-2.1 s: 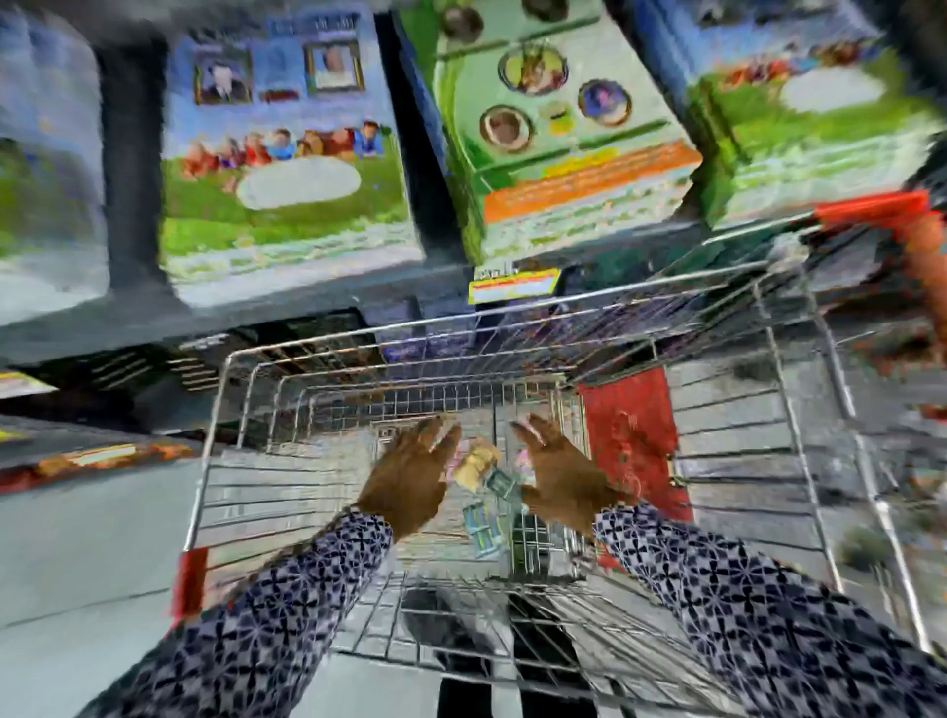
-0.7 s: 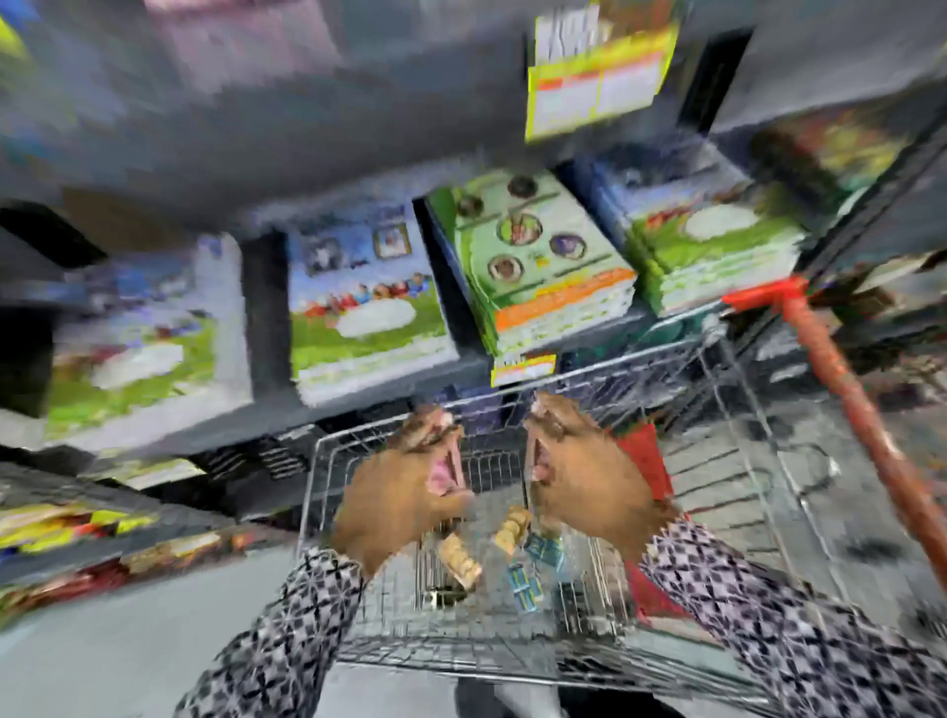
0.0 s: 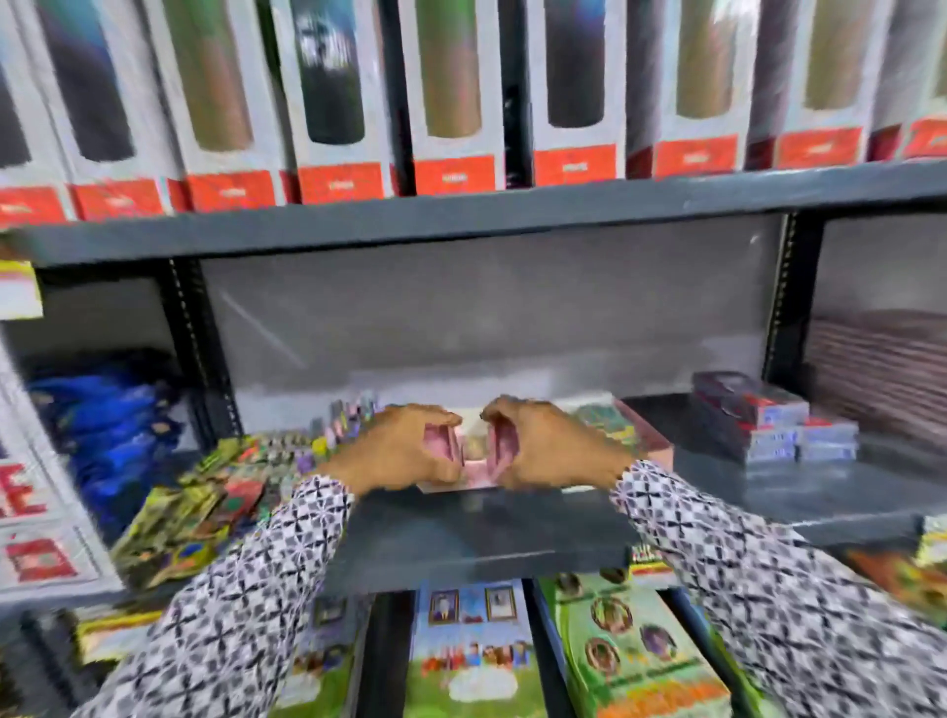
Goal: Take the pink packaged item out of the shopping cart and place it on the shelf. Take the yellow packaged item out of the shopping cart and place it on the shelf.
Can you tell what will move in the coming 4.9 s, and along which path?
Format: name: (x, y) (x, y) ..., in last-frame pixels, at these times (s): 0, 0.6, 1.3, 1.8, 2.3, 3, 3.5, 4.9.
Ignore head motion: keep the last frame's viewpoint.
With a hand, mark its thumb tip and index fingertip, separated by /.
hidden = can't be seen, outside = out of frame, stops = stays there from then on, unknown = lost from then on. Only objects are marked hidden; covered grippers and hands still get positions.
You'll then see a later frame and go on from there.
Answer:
pink packaged item: (502, 444) (482, 438) (472, 435) hidden hidden hidden hidden (483, 454)
yellow packaged item: outside outside outside outside outside outside outside (436, 432)
yellow packaged item: outside outside outside outside outside outside outside (495, 429)
left hand: (458, 479)/(458, 418) (452, 459)/(448, 451) (442, 450)/(450, 445) outside outside outside outside (450, 457)/(459, 422)
right hand: (502, 489)/(487, 425) (486, 469)/(469, 454) (490, 449)/(473, 434) outside outside outside outside (500, 459)/(475, 430)

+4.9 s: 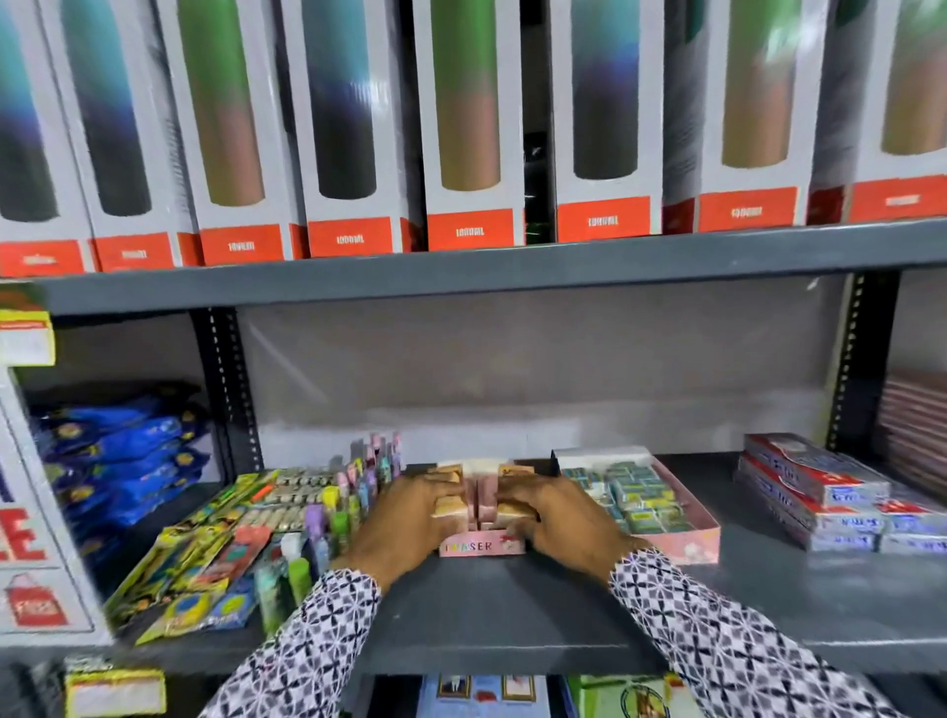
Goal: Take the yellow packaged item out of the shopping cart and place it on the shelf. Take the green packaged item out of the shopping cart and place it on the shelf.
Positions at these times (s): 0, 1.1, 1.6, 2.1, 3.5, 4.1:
yellow packaged item: (513, 494) (498, 481) stops
green packaged item: outside outside outside outside outside (624, 495)
green packaged item: outside outside outside outside outside (694, 525)
left hand: (462, 523)/(474, 484) outside outside outside outside/(563, 671) (622, 515)/(598, 506)
right hand: (518, 528)/(492, 492) outside outside outside outside/(713, 717) (704, 541)/(663, 519)

